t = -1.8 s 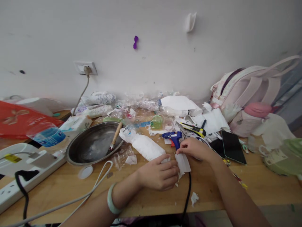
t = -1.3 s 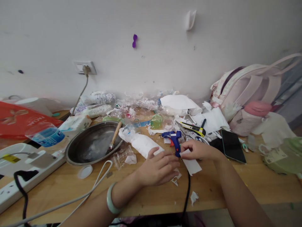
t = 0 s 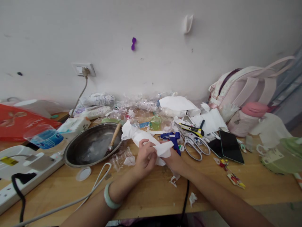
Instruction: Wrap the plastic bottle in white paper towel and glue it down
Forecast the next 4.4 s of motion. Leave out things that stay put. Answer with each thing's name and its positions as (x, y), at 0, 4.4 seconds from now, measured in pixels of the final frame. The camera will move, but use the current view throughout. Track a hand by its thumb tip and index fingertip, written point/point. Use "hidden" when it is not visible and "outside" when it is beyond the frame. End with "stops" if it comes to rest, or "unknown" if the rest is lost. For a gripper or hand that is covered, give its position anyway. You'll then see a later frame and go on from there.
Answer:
plastic bottle wrapped in white paper towel: (144, 140) (155, 142)
small piece of white paper towel: (163, 149) (137, 119)
left hand: (154, 150)/(158, 154) (128, 124)/(127, 120)
right hand: (156, 155)/(155, 145) (170, 145)/(161, 141)

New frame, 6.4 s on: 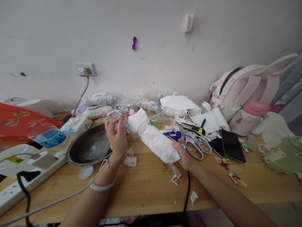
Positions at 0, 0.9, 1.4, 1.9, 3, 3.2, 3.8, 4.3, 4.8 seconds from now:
plastic bottle wrapped in white paper towel: (156, 141) (154, 141) (153, 141) (153, 143) (159, 140) (163, 135) (155, 138) stops
blue hot glue gun: (175, 137) (175, 137) (175, 137) (175, 137) (175, 137) (175, 137) (175, 138) (183, 127) (183, 132)
right hand: (171, 144)/(163, 140) (164, 154)/(164, 138) (164, 154)/(163, 139) (160, 160)/(161, 140) (160, 153)/(165, 138) (162, 150)/(167, 136) (171, 143)/(179, 146) (176, 133)/(179, 135) (175, 141)/(174, 146)

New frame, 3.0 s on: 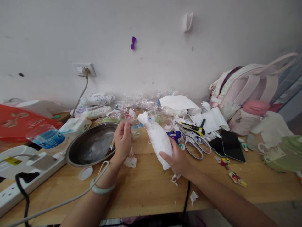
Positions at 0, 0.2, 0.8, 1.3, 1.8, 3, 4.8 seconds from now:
plastic bottle wrapped in white paper towel: (159, 140) (163, 135) (155, 138) (153, 136) (154, 137) (156, 138) (154, 139)
blue hot glue gun: (175, 136) (175, 136) (174, 138) (182, 126) (183, 131) (181, 134) (176, 143)
left hand: (130, 124)/(136, 130) (155, 137)/(154, 136) (159, 139)/(156, 134) (156, 136)/(153, 132) (159, 139)/(153, 132) (161, 143)/(155, 132) (155, 140)/(154, 136)
right hand: (160, 153)/(164, 138) (162, 150)/(167, 136) (171, 143)/(178, 146) (175, 133)/(179, 135) (174, 141)/(174, 145) (173, 143)/(173, 145) unknown

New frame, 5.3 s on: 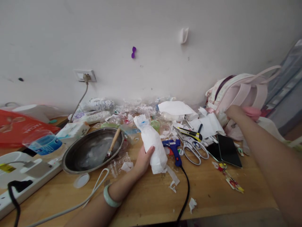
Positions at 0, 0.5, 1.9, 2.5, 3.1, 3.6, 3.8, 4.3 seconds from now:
plastic bottle wrapped in white paper towel: (153, 144) (153, 146) (161, 153) stops
translucent glue stick: hidden (232, 90) (191, 136) (191, 140) (190, 141) stops
left hand: (154, 145)/(153, 141) (154, 146)/(155, 142) (162, 148)/(164, 149) (163, 151)/(164, 149) (163, 151)/(165, 149) (164, 152)/(166, 149) stops
right hand: (224, 107)/(225, 112) (229, 89)/(235, 93) (182, 136)/(181, 139) (180, 139)/(180, 142) (175, 143)/(173, 143) (178, 142)/(177, 144) (177, 142)/(176, 144) (176, 143)/(176, 141)

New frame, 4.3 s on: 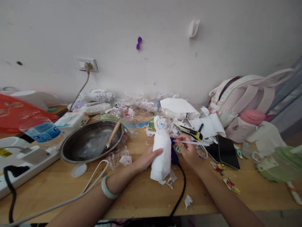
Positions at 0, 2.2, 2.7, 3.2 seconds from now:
plastic bottle wrapped in white paper towel: (161, 150) (153, 142) stops
translucent glue stick: (191, 142) (184, 139) stops
black marker pen: (201, 129) (200, 130) (196, 124) (195, 125)
left hand: (164, 149)/(165, 146) (151, 137)/(156, 139) stops
right hand: (176, 140)/(176, 139) (194, 127)/(197, 128) (195, 121)/(194, 123) (194, 127)/(193, 131)

